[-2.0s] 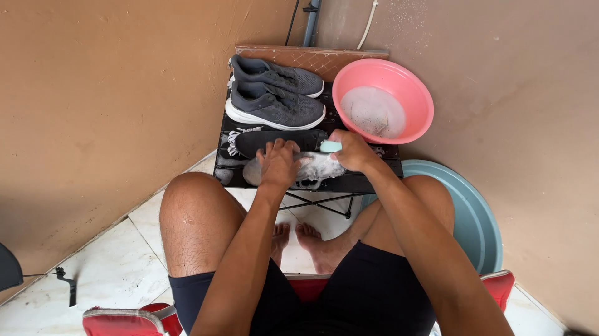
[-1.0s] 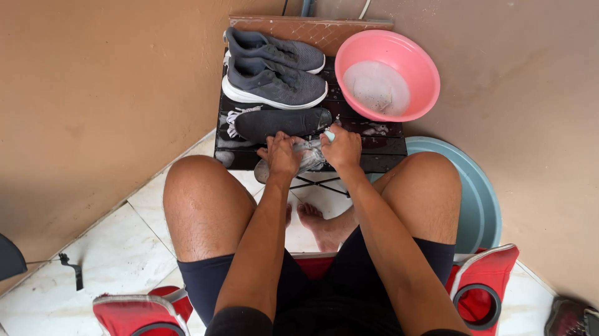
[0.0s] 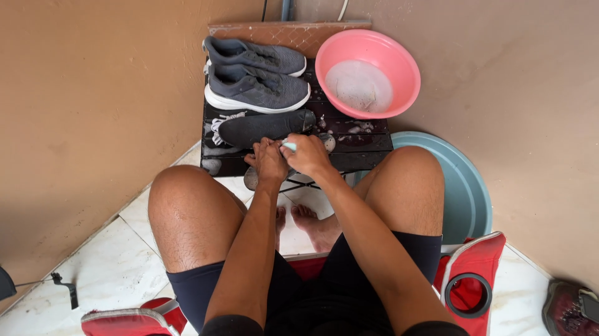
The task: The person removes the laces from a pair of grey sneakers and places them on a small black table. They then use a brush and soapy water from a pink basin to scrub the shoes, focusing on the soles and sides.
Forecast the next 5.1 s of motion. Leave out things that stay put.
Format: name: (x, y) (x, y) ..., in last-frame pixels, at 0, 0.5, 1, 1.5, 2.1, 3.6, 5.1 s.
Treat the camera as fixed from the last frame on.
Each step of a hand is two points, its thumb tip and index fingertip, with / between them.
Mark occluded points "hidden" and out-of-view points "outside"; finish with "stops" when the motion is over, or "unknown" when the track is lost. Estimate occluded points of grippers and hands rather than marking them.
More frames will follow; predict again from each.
light blue scrub brush: (289, 146) (318, 139) (320, 129) (352, 75) (299, 94) (324, 91) (312, 98)
dark shoe insole: (288, 161) (288, 158) (287, 161) (280, 158) (285, 113) (294, 126) (309, 129)
left hand: (286, 151)/(282, 147) (291, 151)/(284, 144) (295, 149)/(288, 140) (313, 156)/(295, 131) (272, 89)/(265, 76) (297, 102)/(290, 82) (312, 105)/(317, 82)
right hand: (283, 149)/(286, 145) (311, 138)/(315, 139) (319, 123)/(320, 130) (345, 80)/(354, 79) (287, 87)/(296, 93) (315, 82)/(324, 98) (311, 95)/(314, 113)

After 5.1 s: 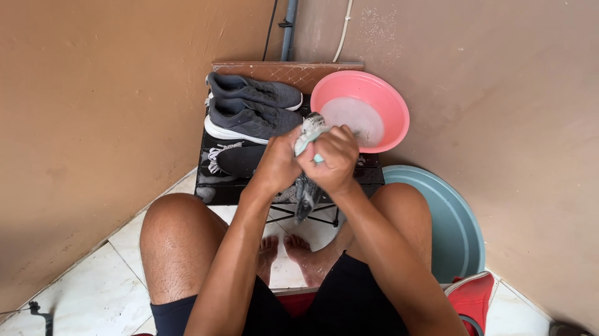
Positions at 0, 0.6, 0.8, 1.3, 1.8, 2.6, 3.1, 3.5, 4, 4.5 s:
light blue scrub brush: (312, 143) (316, 151) (347, 126) (310, 151) (327, 141) (315, 167) (314, 168) (302, 173) (303, 194) (291, 186)
dark shoe insole: (308, 170) (303, 178) (316, 174) (307, 171) (305, 153) (308, 188) (316, 180) (318, 177) (321, 185) (315, 181)
left hand: (312, 148)/(316, 128) (305, 161)/(321, 141) (322, 160)/(329, 137) (306, 158)/(315, 142) (293, 148)/(292, 141) (291, 204)/(285, 181) (301, 197)/(292, 179) (297, 198)/(290, 180) (290, 198)/(292, 181) (286, 197)/(282, 178)
right hand: (311, 140)/(313, 157) (316, 141)/(319, 157) (357, 111)/(360, 134) (316, 135)/(317, 155) (333, 126)/(334, 149) (310, 167)/(321, 162) (304, 171)/(312, 171) (291, 178)/(298, 178) (285, 184)/(294, 188) (279, 176)/(291, 181)

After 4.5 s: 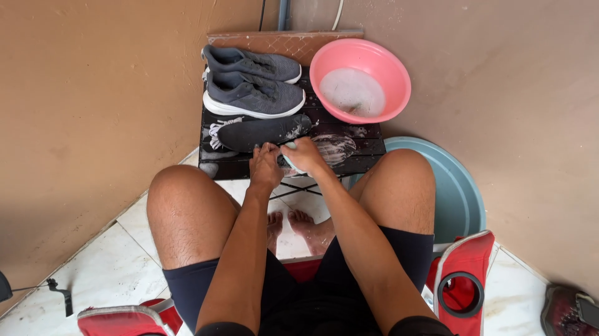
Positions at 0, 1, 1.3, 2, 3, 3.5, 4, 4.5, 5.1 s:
light blue scrub brush: (292, 158) (330, 154) (314, 155) (334, 143) (295, 141) (321, 149) (322, 137) (306, 144) (326, 130)
dark shoe insole: (316, 152) (307, 159) (285, 160) (288, 162) stops
left hand: (287, 170)/(283, 151) (291, 170)/(282, 152) (298, 172)/(306, 156) (304, 170)/(306, 154) (300, 169)/(282, 132) (300, 170)/(281, 130) (295, 169)/(279, 130) (296, 173)/(279, 131) (281, 181)/(298, 152)
right hand: (280, 148)/(292, 154) (323, 139)/(326, 142) (307, 142)/(311, 149) (329, 139)/(332, 146) (287, 147)/(291, 153) (312, 138)/(315, 146) (314, 137)/(317, 145) (305, 139)/(311, 144) (316, 130)/(321, 129)

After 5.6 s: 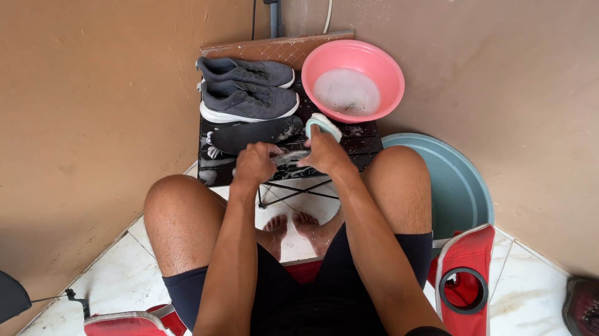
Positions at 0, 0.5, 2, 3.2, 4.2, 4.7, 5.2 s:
light blue scrub brush: (324, 128) (335, 127) (344, 103) (346, 104) (351, 105) stops
dark shoe insole: (290, 157) (296, 133) (302, 83) stops
dark shoe insole: (256, 134) (256, 134) (256, 134) (256, 134) (261, 133) (269, 135) (271, 133)
left hand: (272, 164)/(280, 155) (285, 128)/(280, 136) (305, 104)/(295, 82) (289, 142)/(277, 129) (296, 135)/(301, 127) (291, 137)/(294, 129) (292, 136)/(299, 130)
right hand: (296, 166)/(309, 135) (321, 141)/(330, 129) (333, 111)/(331, 108) (341, 100)/(347, 100) (348, 102)/(351, 96) (307, 120)/(301, 122) (312, 139)/(303, 134)

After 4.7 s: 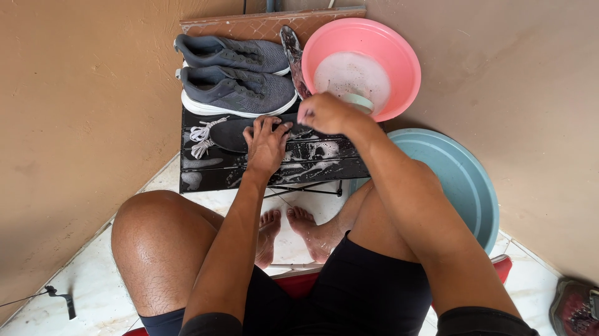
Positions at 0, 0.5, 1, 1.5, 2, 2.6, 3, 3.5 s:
light blue scrub brush: (358, 103) (358, 103) (349, 100) (346, 94) (288, 147) (280, 153) (302, 134) (280, 156)
dark shoe insole: (259, 133) (262, 131) (264, 131) (286, 152) (281, 162) (279, 164) (283, 163) (284, 163)
left hand: (285, 135)/(289, 126) (286, 135)/(294, 127) (279, 131)/(258, 118) (287, 145)/(280, 132) (278, 148)/(277, 137) (268, 160)/(273, 154) stops
right hand: (303, 122)/(297, 123) (309, 139)/(298, 131) (350, 107)/(359, 80) (345, 103)/(356, 94) (281, 136)/(285, 138) (271, 156)/(279, 160) (295, 139)/(302, 143) (278, 166)/(281, 167)

